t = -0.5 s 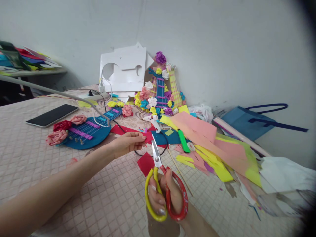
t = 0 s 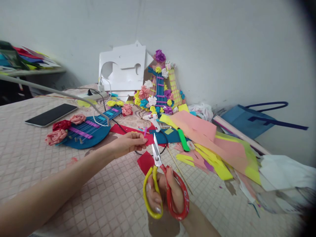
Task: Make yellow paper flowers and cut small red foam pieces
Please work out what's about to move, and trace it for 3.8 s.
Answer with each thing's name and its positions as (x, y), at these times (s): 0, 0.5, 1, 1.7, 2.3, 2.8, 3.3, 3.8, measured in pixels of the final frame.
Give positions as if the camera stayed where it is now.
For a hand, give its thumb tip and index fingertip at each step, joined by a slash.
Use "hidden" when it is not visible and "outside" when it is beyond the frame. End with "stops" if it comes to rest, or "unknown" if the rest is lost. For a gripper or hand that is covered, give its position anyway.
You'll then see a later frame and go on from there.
red and yellow handled scissors: (160, 170) (161, 171) (162, 169) (179, 155) (182, 153) (183, 152) (171, 157) (180, 156)
small red square: (150, 139) (150, 141) (149, 142) (135, 147) stops
small red square: (152, 178) (152, 178) (152, 178) (152, 178) (152, 178) (154, 168) (158, 166) (162, 162)
left hand: (148, 141)/(143, 143) (149, 143)/(144, 144) (147, 142)/(142, 143) (133, 146)/(131, 145) (151, 171)/(152, 172) (151, 168)/(153, 166) (159, 165)/(158, 165) (161, 159)/(157, 162)
right hand: (159, 175)/(147, 185) (175, 167)/(153, 186) (174, 165)/(157, 187) (188, 154)/(173, 169) (192, 152)/(176, 166) (193, 152)/(176, 165) (163, 164)/(162, 169) (163, 163)/(168, 163)

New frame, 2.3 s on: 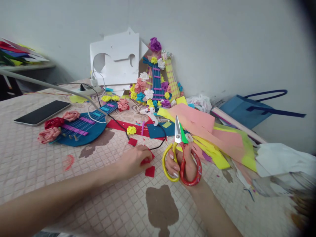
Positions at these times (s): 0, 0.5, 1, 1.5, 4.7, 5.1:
red and yellow handled scissors: (180, 145) (181, 145) (169, 150) (178, 149) hidden (158, 165)
small red square: (150, 171) (152, 161) (155, 159) (159, 155) (146, 132) (145, 133)
left hand: (149, 165)/(151, 165) (150, 162)/(151, 159) (156, 158)/(156, 158) (159, 152)/(155, 156) (144, 135)/(141, 136) (144, 134)/(139, 135)
right hand: (190, 144)/(174, 159) (190, 143)/(174, 157) (161, 157)/(161, 162) (161, 156)/(166, 155) unknown

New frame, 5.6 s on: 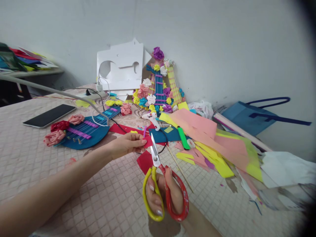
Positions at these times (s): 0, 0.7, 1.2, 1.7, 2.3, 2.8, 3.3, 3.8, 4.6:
red and yellow handled scissors: (159, 170) (159, 171) (165, 165) (169, 156) (168, 157) (164, 157) (190, 127) (186, 151) (190, 158)
small red square: (149, 141) (148, 141) (147, 142) (131, 157) hidden hidden (131, 158) (133, 157) hidden
larger red foam piece: (145, 161) (145, 161) (145, 161) (145, 161) (145, 161) (156, 167) (179, 135) stops
left hand: (148, 142)/(144, 144) (146, 142)/(143, 143) (145, 143)/(140, 144) (128, 153)/(129, 152) (141, 160)/(141, 161) (150, 163)/(148, 163) (130, 150)/(129, 148) (133, 155)/(131, 154) (142, 156)/(141, 156)
right hand: (172, 167)/(146, 188) (170, 169)/(146, 187) (171, 166)/(159, 179) (165, 163)/(171, 167) (165, 164)/(171, 167) (160, 165)/(164, 165) (188, 130)/(190, 129) (186, 157)/(189, 153) (190, 161)/(192, 155)

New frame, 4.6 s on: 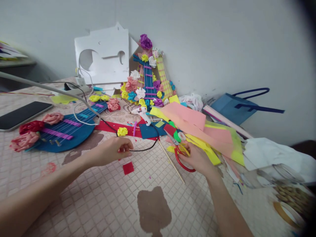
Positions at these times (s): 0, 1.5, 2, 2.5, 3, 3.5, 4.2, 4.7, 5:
thin small red piece: (128, 168) (144, 158) (145, 162) (147, 162) stops
left hand: (131, 154)/(131, 153) (145, 161)/(142, 156) (144, 165)/(144, 157) (139, 162)/(145, 154) (144, 165)/(146, 166) (147, 165)/(145, 163) (147, 167)/(145, 161) (148, 163)/(143, 166) (148, 163)/(142, 166)
right hand: (180, 154)/(182, 148) (147, 161)/(153, 156) (148, 162)/(152, 155) (150, 162)/(152, 154) (150, 161)/(151, 154) (149, 162)/(149, 156) (149, 162)/(150, 155) (152, 157)/(150, 156) (153, 156)/(148, 161)

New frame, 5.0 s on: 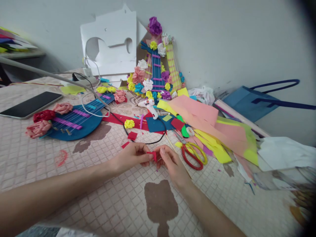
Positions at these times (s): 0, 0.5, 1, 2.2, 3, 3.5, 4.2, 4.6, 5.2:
left hand: (156, 156)/(149, 159) (156, 157)/(150, 160) (154, 157)/(149, 159) (154, 151)/(149, 159) (157, 161)/(152, 162) (158, 169)/(153, 169) (153, 151)/(149, 157) stops
right hand: (161, 149)/(155, 154) (155, 155)/(156, 160) (156, 155)/(156, 160) (156, 155)/(158, 161) (157, 156)/(159, 161) (155, 156)/(158, 162) (152, 158)/(156, 165) (155, 154)/(155, 165) (152, 157)/(155, 163)

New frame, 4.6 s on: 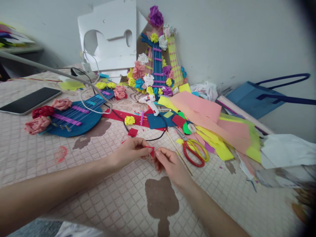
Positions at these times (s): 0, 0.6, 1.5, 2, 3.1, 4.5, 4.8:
red and yellow handled scissors: (190, 145) (190, 145) (188, 145) (188, 147) (169, 143) (151, 155) (151, 156)
thin small red piece: (152, 152) (153, 150) (149, 143) (148, 140) (153, 148) (140, 122) (140, 123)
left hand: (155, 150)/(150, 154) (154, 149)/(150, 153) (150, 140)/(146, 145) (149, 138)/(145, 142) (155, 150)/(152, 153) (141, 123)/(137, 127) (142, 122)/(137, 127)
right hand: (156, 151)/(155, 162) (153, 154)/(155, 160) (187, 147)/(193, 145) (190, 150)/(197, 148) (155, 151)/(160, 151) (149, 162)/(150, 167) (148, 163)/(149, 167)

